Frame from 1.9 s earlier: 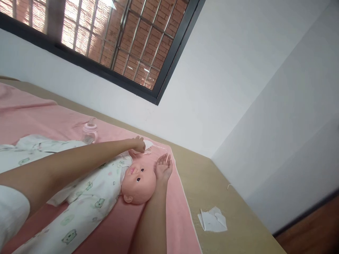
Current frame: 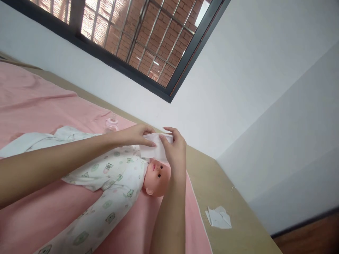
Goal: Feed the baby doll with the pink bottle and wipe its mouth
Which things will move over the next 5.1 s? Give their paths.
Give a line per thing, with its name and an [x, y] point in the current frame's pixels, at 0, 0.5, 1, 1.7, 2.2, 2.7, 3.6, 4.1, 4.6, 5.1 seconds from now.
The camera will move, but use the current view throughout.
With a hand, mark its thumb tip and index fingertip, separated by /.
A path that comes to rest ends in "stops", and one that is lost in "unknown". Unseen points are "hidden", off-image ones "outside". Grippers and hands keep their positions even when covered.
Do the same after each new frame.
white tissue: [154, 147] [150, 148] [137, 159] [145, 163] [142, 160] [144, 159] [145, 159] [148, 160] [147, 155] [145, 162]
left hand: [158, 146]/[156, 142] [157, 137]/[163, 134] [151, 158]/[148, 158] [151, 167]/[151, 171] [150, 161]/[151, 164] [140, 155]/[152, 163] [142, 157]/[151, 168] [140, 157]/[151, 167] [141, 153]/[152, 158] [140, 159]/[153, 169]
right hand: [161, 134]/[163, 128] [163, 136]/[167, 127] [169, 142]/[170, 136] [161, 157]/[161, 153] [159, 158]/[160, 152] [159, 158]/[160, 152] [160, 156]/[160, 152] [161, 156]/[159, 153] [159, 160]/[159, 155] [160, 157]/[158, 156]

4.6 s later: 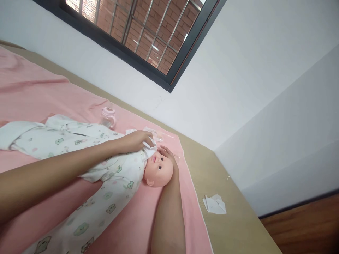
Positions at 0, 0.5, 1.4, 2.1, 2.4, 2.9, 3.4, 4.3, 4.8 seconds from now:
white tissue: [149, 148] [147, 157] [146, 156] [148, 152] [149, 151] [148, 158] [150, 156] [149, 134] [148, 131]
left hand: [140, 144]/[153, 150] [140, 151]/[153, 161] [140, 151]/[152, 159] [144, 148]/[155, 153] [145, 147]/[155, 152] [146, 153]/[153, 162] [148, 151]/[152, 159] [135, 128]/[146, 134] [134, 110]/[141, 108]
right hand: [159, 151]/[159, 147] [161, 149]/[158, 147] [161, 148]/[159, 145] [162, 149]/[159, 146] [160, 150]/[158, 146] [159, 150]/[159, 146] [160, 150]/[160, 147] [148, 134]/[149, 127] [159, 126]/[161, 128]

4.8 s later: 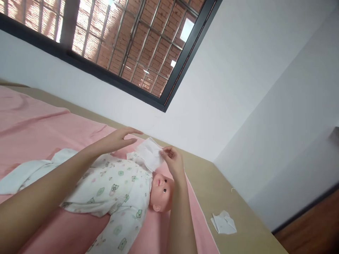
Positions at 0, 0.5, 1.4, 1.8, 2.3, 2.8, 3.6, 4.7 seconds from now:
white tissue: [149, 154] [172, 158] [155, 153] [154, 153] [154, 153] [154, 153] [154, 153] hidden
pink baby bottle: [110, 143] [110, 143] [111, 142] [111, 143] [109, 143] [107, 143] [128, 136] [146, 156]
clear bottle cap: hidden [172, 173] [172, 173] [172, 173] [179, 178] [177, 177] [180, 177] [157, 149]
left hand: [137, 139]/[142, 134] [113, 133]/[108, 125] [107, 142]/[105, 130] [106, 148]/[111, 135] unknown
right hand: [161, 150]/[162, 151] [179, 157]/[176, 155] [162, 152]/[162, 147] [184, 162]/[182, 158] [178, 179]/[188, 176] [176, 178]/[188, 173] [180, 179]/[184, 172] [152, 153]/[161, 134]

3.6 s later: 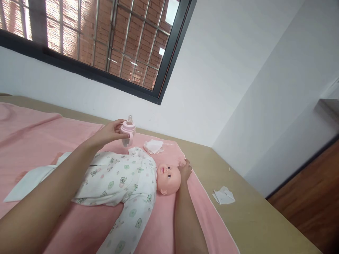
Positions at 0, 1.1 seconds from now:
pink baby bottle: [128, 132] [148, 149]
clear bottle cap: [182, 163] [157, 137]
left hand: [133, 136]/[131, 124] [148, 154]/[156, 142]
right hand: [182, 166]/[185, 159] [154, 144]/[159, 125]

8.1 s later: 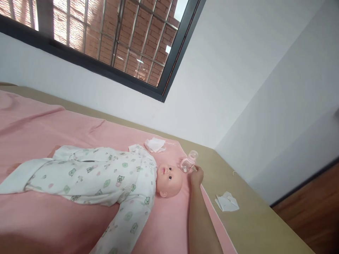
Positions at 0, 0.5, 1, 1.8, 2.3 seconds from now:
pink baby bottle: [186, 165] [186, 164] [189, 147] [147, 154] [144, 154]
clear bottle cap: [193, 156] [194, 156] [198, 144] [162, 146] [159, 149]
right hand: [197, 170]/[196, 165] [191, 155]/[199, 152] [193, 144]/[199, 138] [152, 160]/[161, 135] [149, 158]/[156, 140]

